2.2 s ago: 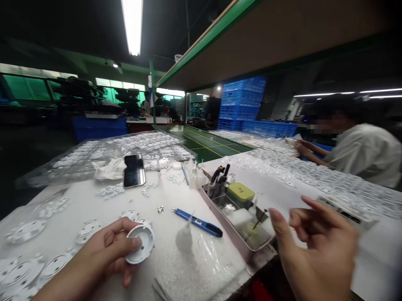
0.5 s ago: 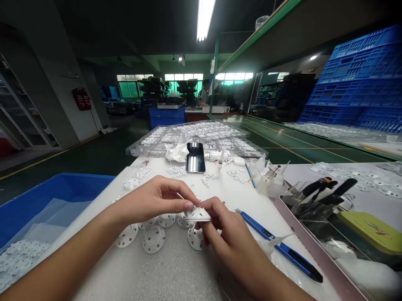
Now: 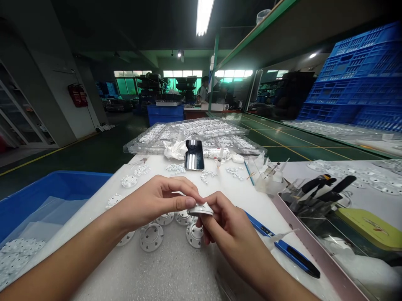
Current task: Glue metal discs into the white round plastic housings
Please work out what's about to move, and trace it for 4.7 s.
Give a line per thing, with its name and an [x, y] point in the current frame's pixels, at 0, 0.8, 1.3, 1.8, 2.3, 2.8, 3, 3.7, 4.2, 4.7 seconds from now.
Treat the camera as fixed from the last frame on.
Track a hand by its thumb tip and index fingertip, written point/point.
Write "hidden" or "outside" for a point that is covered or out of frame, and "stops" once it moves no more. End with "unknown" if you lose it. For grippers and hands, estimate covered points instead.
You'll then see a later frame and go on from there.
white round plastic housing: [201, 210] [198, 212] [197, 215] [197, 209] [198, 216] [201, 212] [205, 215] [204, 209] [212, 238] [209, 231]
left hand: [198, 203]/[204, 204] [199, 189]/[201, 193] [202, 204]/[201, 197] [197, 205]/[195, 192] [204, 201]/[206, 195] [200, 200]/[203, 196] [203, 204]/[206, 197] [205, 204]/[197, 191] [224, 229]/[211, 225] [214, 224]/[211, 222]
right hand: [201, 213]/[199, 215] [192, 210]/[198, 219] [194, 215]/[198, 218] [190, 211]/[198, 220] [194, 215]/[197, 221] [202, 214]/[200, 218] [208, 217]/[202, 217] [207, 231]/[211, 199] outside/[368, 288] [268, 243]/[274, 244]

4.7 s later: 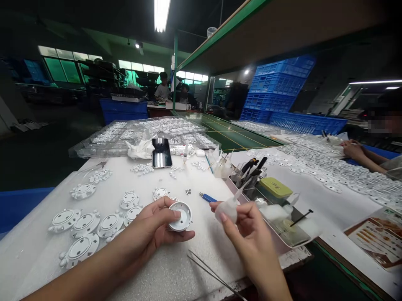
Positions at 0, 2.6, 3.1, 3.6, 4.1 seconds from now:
white round plastic housing: [180, 217] hidden [174, 209] stops
translucent glue squeeze bottle: [227, 210] hidden hidden [225, 196] [219, 189]

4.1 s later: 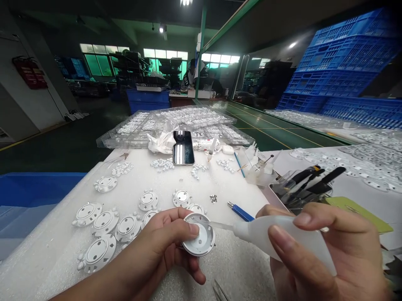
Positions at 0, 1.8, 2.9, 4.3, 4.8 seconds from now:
white round plastic housing: [199, 234] [198, 235] [206, 273] [208, 268] [203, 260]
translucent glue squeeze bottle: [286, 239] [342, 216] [257, 257] stops
left hand: [200, 225]/[200, 232] [202, 227]/[198, 232] [223, 271]/[210, 258] [216, 261]/[209, 255] [217, 253]/[207, 251]
right hand: [273, 222]/[299, 220] [330, 204]/[350, 190] outside outside unknown

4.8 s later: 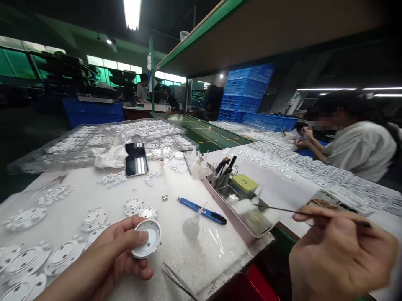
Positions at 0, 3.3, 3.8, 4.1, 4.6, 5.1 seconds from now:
white round plastic housing: [146, 238] [150, 235] [150, 235] [145, 231] [137, 215] [136, 208]
thin black applicator stick: [311, 215] hidden [267, 213] stops
left hand: [156, 227]/[151, 231] [150, 230]/[149, 222] [153, 228]/[150, 221] [149, 224]/[147, 220] [139, 207]/[136, 200] [134, 213]/[140, 201]

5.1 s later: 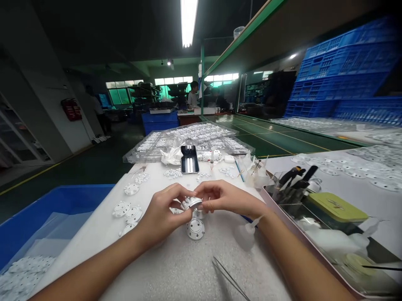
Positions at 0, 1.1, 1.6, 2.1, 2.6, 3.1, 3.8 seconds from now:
white round plastic housing: [192, 203] [229, 160] [228, 160] [238, 159] [236, 157] [226, 165] [207, 183]
left hand: [191, 207]/[196, 198] [211, 176]/[207, 173] unknown
right hand: [197, 207]/[192, 199] [236, 156]/[229, 155] [238, 166]/[234, 157] [243, 163]/[240, 157] [237, 159]/[239, 158] [226, 165]/[229, 163] [211, 186]/[207, 181]

